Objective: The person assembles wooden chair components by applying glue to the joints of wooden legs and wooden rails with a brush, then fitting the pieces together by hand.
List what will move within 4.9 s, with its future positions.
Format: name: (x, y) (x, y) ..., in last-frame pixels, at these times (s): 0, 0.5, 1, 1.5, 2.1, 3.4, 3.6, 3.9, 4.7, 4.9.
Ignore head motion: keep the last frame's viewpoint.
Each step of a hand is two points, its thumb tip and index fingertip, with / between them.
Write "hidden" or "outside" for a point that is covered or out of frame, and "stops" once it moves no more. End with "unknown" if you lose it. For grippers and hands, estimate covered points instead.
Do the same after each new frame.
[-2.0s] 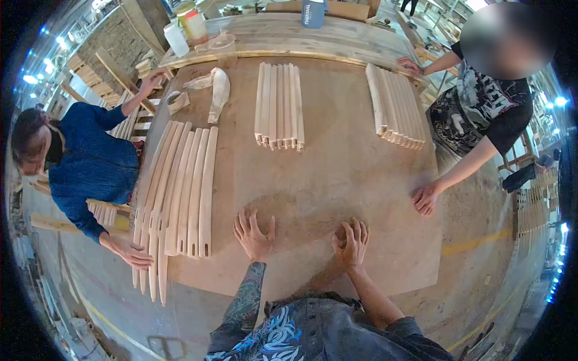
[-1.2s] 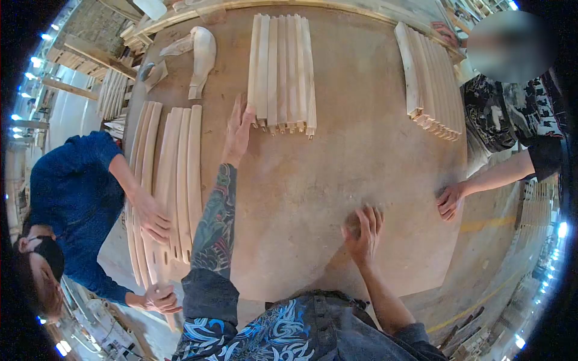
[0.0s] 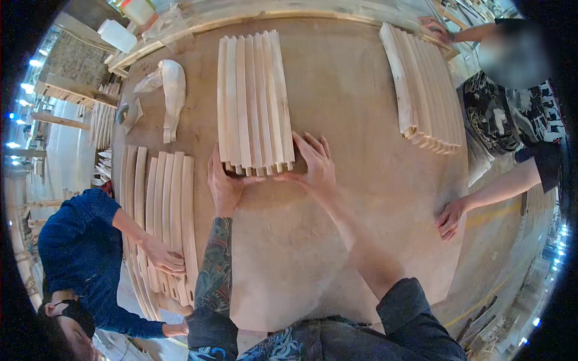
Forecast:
curved wooden chair rail: (282, 97) (292, 104) (378, 156) (379, 249) (362, 283) (348, 213) (348, 193) (357, 212) (344, 219) (344, 216)
curved wooden chair rail: (273, 99) (274, 105) (274, 105) (274, 105) (274, 105) (279, 101) (289, 121) (324, 224) (334, 219) (335, 216)
left hand: (261, 177)/(219, 144) (260, 176)/(219, 143) (297, 211)/(257, 201) (378, 292)/(383, 279) (360, 304)/(364, 267) (292, 170)/(284, 169) (305, 196)/(299, 200) (323, 284)/(311, 268) (296, 205)/(282, 198) (275, 178)/(268, 176)
right hand: (277, 177)/(296, 132) (299, 167)/(308, 136) (386, 224)/(393, 197) (388, 286)/(423, 263) (345, 327)/(351, 310) (347, 264)/(360, 245) (347, 244)/(363, 221) (353, 249)/(365, 229) (328, 258)/(354, 233) (329, 256)/(354, 231)

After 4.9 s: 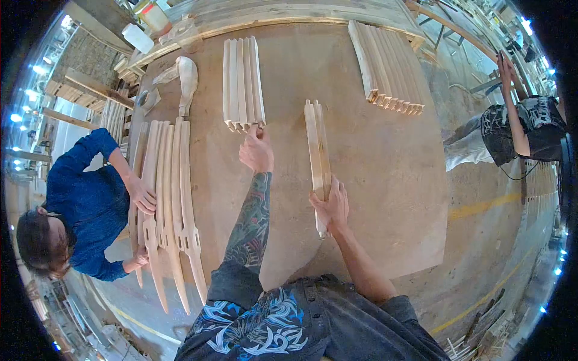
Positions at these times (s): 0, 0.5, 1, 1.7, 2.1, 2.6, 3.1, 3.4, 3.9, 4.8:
curved wooden chair rail: (323, 165) (319, 148) (317, 148) (317, 141) (319, 135) stops
curved wooden chair rail: (315, 165) (311, 151) (310, 150) (310, 143) (311, 138) stops
curved wooden chair rail: (258, 81) (291, 149) (301, 150) (302, 144) (303, 140) stops
curved wooden chair rail: (249, 84) (249, 84) (250, 82) (294, 156) (295, 151) stops
curved wooden chair rail: (241, 85) (241, 85) (241, 85) (243, 83) (260, 130) (286, 152) stops
curved wooden chair rail: (234, 85) (234, 85) (234, 85) (234, 85) (234, 85) (236, 83) (278, 152) stops
curved wooden chair rail: (227, 84) (227, 84) (227, 84) (227, 84) (227, 84) (227, 84) (227, 84) (227, 84) (228, 132) (225, 203)
left hand: (264, 130)/(259, 130) (308, 219)/(304, 214) (258, 127)/(251, 128) (251, 136)/(241, 132) (272, 188)/(268, 187) (241, 127)/(234, 128) (280, 219)/(278, 211) (237, 111)/(218, 110) (227, 214)/(226, 203) (215, 238)/(240, 225)
right hand: (312, 196)/(332, 174) (299, 174)/(331, 152) (301, 177)/(328, 153) (293, 177)/(323, 140) (292, 170)/(320, 135) (285, 173)/(317, 134) (286, 170)/(316, 135) (283, 172)/(315, 137) (285, 161)/(317, 125) (325, 262)/(341, 227)

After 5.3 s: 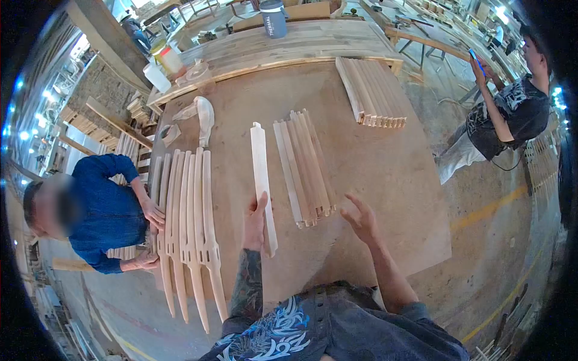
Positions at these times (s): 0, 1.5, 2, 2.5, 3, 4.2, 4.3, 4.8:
curved wooden chair rail: (320, 160) (332, 179) (332, 179) (322, 155) (302, 92) (300, 87) stops
curved wooden chair rail: (313, 162) (326, 182) (326, 182) (317, 157) (297, 94) (295, 88) stops
curved wooden chair rail: (306, 163) (319, 184) (319, 183) (311, 158) (291, 94) (290, 90) stops
curved wooden chair rail: (299, 171) (314, 192) (310, 191) (304, 163) (285, 94) stops
curved wooden chair rail: (292, 172) (306, 194) (304, 193) (297, 165) (280, 95) stops
curved wooden chair rail: (285, 174) (299, 195) (297, 195) (290, 166) (275, 96) stops
curved wooden chair rail: (263, 188) (293, 201) (291, 200) (283, 168) (270, 97) stops
left hand: (266, 197)/(271, 195) (303, 184)/(288, 186) (323, 263)/(294, 230) (314, 217)/(285, 187) (292, 130)/(266, 109) (312, 195)/(293, 179) (313, 212)/(296, 195) (300, 273)/(291, 260)
right hand: (341, 213)/(349, 196) (318, 185)/(332, 178) (340, 256)/(343, 211) (321, 219)/(336, 177) (293, 133)/(311, 102) (321, 196)/(323, 175) (321, 206)/(324, 188) (330, 243)/(332, 228)

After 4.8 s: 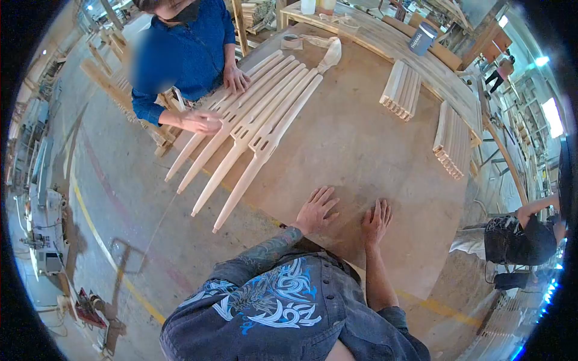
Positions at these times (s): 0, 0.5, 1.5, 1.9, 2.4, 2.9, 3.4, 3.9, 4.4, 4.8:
left hand: (336, 215)/(337, 199) (315, 224)/(319, 208) (305, 225)/(310, 213) (314, 220)/(316, 211) (291, 153)/(272, 134) (287, 153)/(268, 134) (282, 137)/(275, 124) (284, 134)/(276, 122) (315, 189)/(311, 175) (321, 188)/(317, 173)
right hand: (369, 211)/(379, 201) (352, 230)/(363, 220) (348, 229)/(362, 221) (366, 229)/(373, 223) (388, 231)/(399, 224) stops

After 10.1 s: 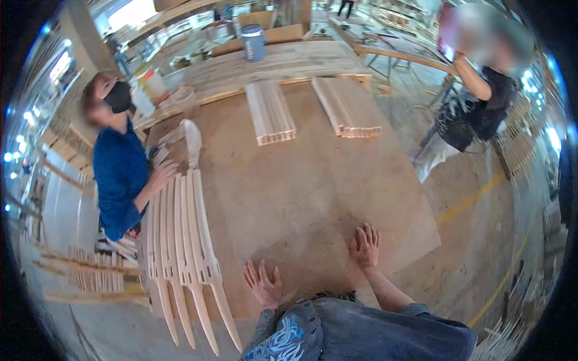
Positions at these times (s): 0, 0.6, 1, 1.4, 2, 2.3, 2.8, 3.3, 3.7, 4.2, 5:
left hand: (276, 271)/(262, 262) (275, 271)/(261, 262) (276, 270)/(262, 262) (277, 270)/(263, 262) (276, 271)/(263, 263) (277, 271)/(264, 263) (276, 271)/(262, 264) (267, 286)/(251, 288) (264, 287)/(247, 294) stops
right hand: (354, 240)/(360, 228) (354, 240)/(360, 228) (355, 240)/(360, 228) (373, 238)/(382, 225) (421, 242)/(433, 247) (421, 242)/(433, 247) (426, 241)/(440, 245) (436, 237)/(439, 240) (433, 241)/(439, 242) stops

